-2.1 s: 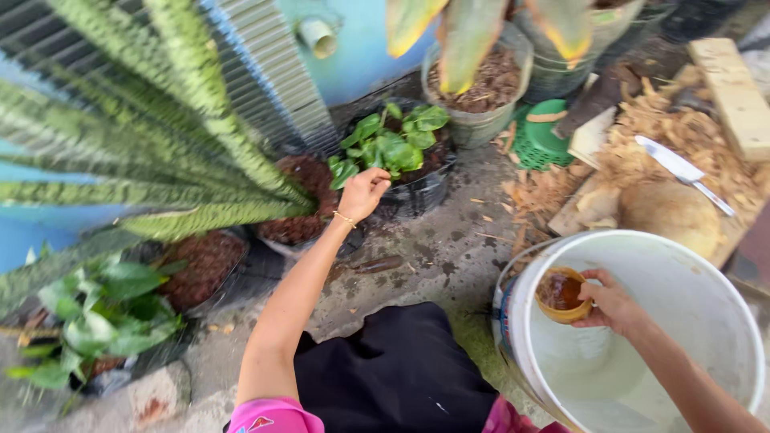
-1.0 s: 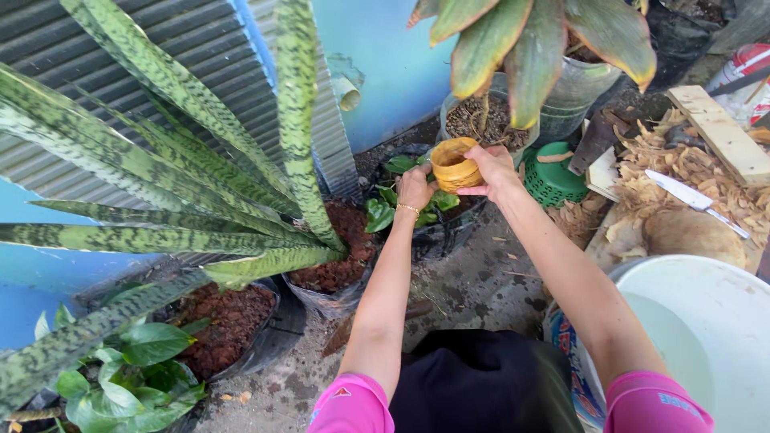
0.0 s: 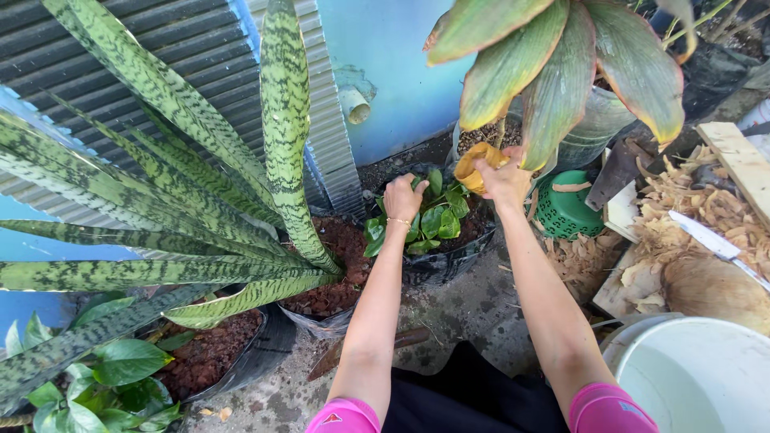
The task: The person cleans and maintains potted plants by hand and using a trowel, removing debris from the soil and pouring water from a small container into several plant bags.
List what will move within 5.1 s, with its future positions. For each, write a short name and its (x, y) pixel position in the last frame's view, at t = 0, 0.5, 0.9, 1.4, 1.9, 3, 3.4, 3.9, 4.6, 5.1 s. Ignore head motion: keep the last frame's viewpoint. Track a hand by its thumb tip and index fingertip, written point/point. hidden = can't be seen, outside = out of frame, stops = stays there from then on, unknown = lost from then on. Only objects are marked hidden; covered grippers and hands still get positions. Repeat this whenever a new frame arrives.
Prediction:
small yellow plastic cup: (480, 168) (457, 171) (613, 248) (607, 372) (619, 364) stops
rusty trowel with wooden handle: (397, 339) (397, 339) (397, 339) (397, 339) (397, 339) (496, 262) (526, 218) (492, 228) (500, 208) (516, 206)
left hand: (427, 184)/(417, 180) (425, 193)/(421, 184) (434, 195)/(426, 175) (491, 232)/(493, 220) (443, 221)/(445, 208) (437, 220)/(444, 219) (435, 217)/(436, 213) (425, 205)/(428, 204) (438, 214)/(423, 216) (431, 205)/(417, 213)
right hand: (476, 162)/(504, 154) (471, 163)/(483, 151) (651, 237)/(635, 225) (640, 368)/(611, 342) (519, 307)/(520, 303) (545, 255)/(541, 253) (574, 256)/(570, 226) (528, 256)/(518, 232) (528, 242)/(528, 216) (540, 244)/(543, 217)

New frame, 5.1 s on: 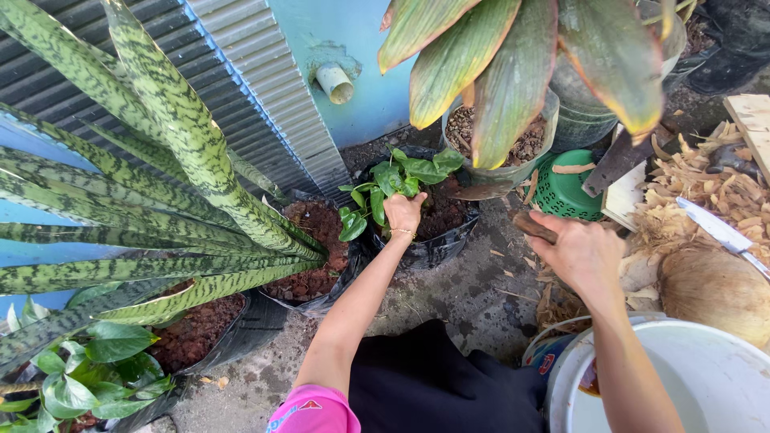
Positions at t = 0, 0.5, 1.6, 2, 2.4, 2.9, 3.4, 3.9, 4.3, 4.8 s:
rusty trowel with wooden handle: (505, 202) (460, 215) (482, 200) (481, 206) (500, 185) (477, 205) (500, 214) (495, 223) (501, 226) (508, 216)
left hand: (426, 195)/(413, 202) (417, 192)/(403, 204) (428, 207)/(417, 205) (436, 217)/(424, 206) (437, 214)/(425, 211) (433, 216)/(425, 210) (416, 225)/(411, 210) (427, 222)/(431, 223) (433, 233)/(471, 192) (422, 230)/(445, 187)
right hand: (530, 243)/(534, 215) (502, 240)/(484, 220) (508, 233)/(515, 210) (518, 235)/(515, 211) (528, 223)/(533, 198) (503, 241)/(504, 215) (530, 251)/(530, 224) (539, 253)/(530, 228) (546, 260)/(540, 233) (553, 256)/(554, 227)

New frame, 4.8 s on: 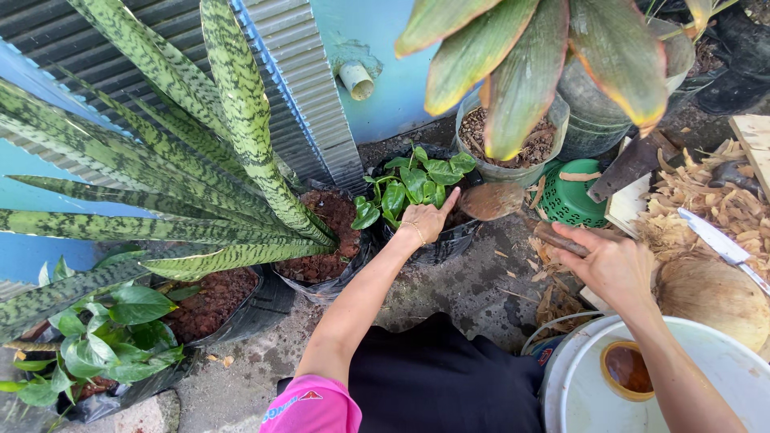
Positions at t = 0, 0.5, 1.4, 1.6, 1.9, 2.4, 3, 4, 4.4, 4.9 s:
rusty trowel with wooden handle: (516, 212) (512, 201) (453, 185) (470, 184) (493, 171) (435, 169) (455, 172) (463, 174) (444, 176) (439, 183)
left hand: (430, 224)/(456, 184) (456, 216)/(457, 202) (423, 185)/(429, 180) (436, 167)/(454, 148) (434, 182)/(438, 149) (408, 207)/(420, 202) (400, 210)/(414, 204) stops
right hand: (557, 253)/(559, 226) (541, 241)/(545, 216) (465, 203)/(470, 192) (478, 207)/(484, 197) (507, 200)/(515, 181) (452, 193)/(449, 178) (467, 196)/(470, 179) (477, 199)/(480, 179) (457, 200)/(456, 186) (455, 208)/(452, 191)

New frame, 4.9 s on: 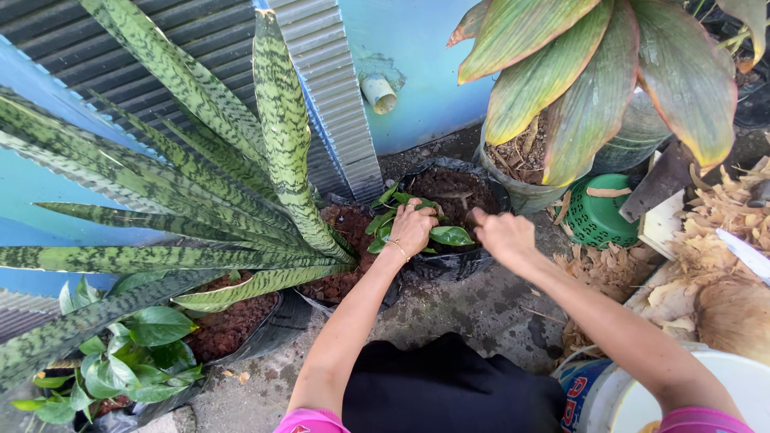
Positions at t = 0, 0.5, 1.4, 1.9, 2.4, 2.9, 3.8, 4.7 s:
rusty trowel with wooden handle: (463, 202) (486, 196) (495, 219) (438, 239) (462, 232) (446, 248) (507, 222) (496, 213)
left hand: (424, 228)/(434, 225) (424, 235)/(437, 229) (417, 183)/(425, 180) (419, 190)/(432, 181) (410, 205)/(422, 183) (412, 207)/(420, 183) (416, 205)/(425, 183) (431, 217)/(438, 207)
right hand: (480, 229)/(476, 211) (494, 223)/(497, 204) (542, 254)/(531, 228) (453, 270)/(455, 255) (483, 264)/(479, 244) (465, 273)/(462, 259) (540, 268)/(545, 242) (510, 244)/(514, 223)

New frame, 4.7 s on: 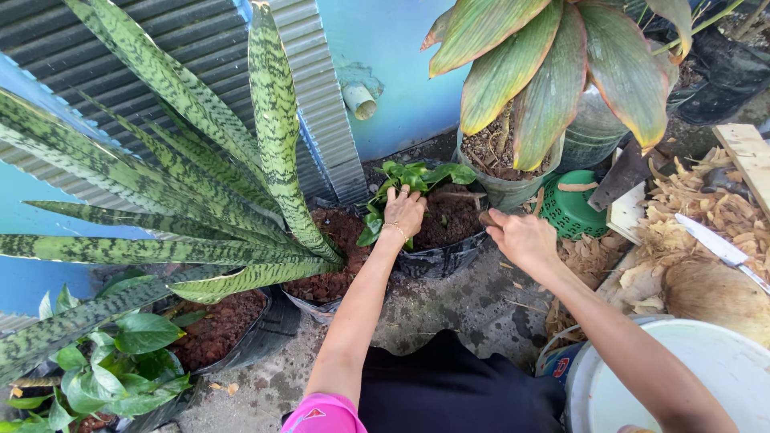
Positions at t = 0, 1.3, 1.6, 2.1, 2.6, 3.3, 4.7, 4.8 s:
rusty trowel with wooden handle: (474, 202) (502, 226) (504, 208) (464, 180) (457, 187) (496, 198) (487, 203) (492, 199)
left hand: (414, 212)/(420, 203) (411, 223)/(415, 222) (410, 221)/(424, 205) (398, 205)/(402, 194) (396, 206)/(402, 198) (422, 236)/(435, 218) (405, 218)/(419, 202) (406, 219)/(418, 204)
right hand: (489, 230)/(491, 211) (533, 260)/(529, 237) (528, 245)/(528, 223) (479, 205)/(480, 187) (468, 209)/(463, 188) (509, 226)/(511, 207) (510, 233)/(506, 211) (517, 233)/(513, 211)

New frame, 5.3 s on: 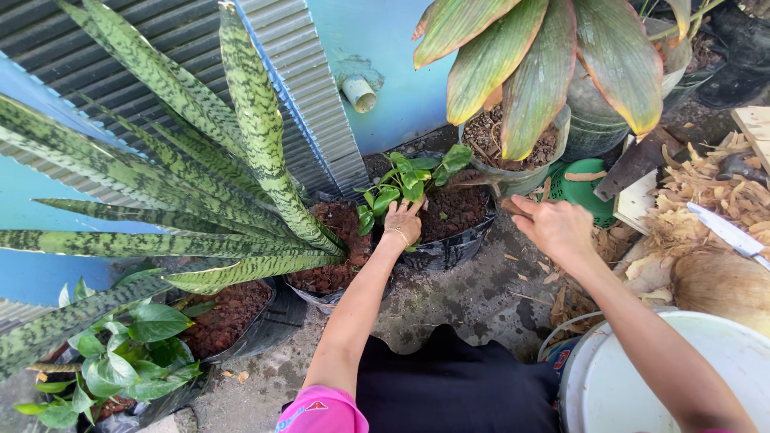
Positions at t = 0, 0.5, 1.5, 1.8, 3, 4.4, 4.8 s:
rusty trowel with wooden handle: (491, 188) (457, 181) (463, 214) (428, 220) (424, 227) (519, 192) (505, 218)
left hand: (415, 219)/(418, 209) (394, 217)/(399, 206) (384, 198)/(388, 182) (381, 188)/(393, 177) (376, 189)/(387, 179) (409, 203)/(408, 205) (419, 239)/(429, 228)
right hand: (514, 221)/(513, 199) (465, 199)/(466, 181) (510, 241)/(499, 210) (476, 213)/(455, 199) (469, 203)/(442, 202) (565, 214)/(557, 185) (542, 237)/(537, 213)

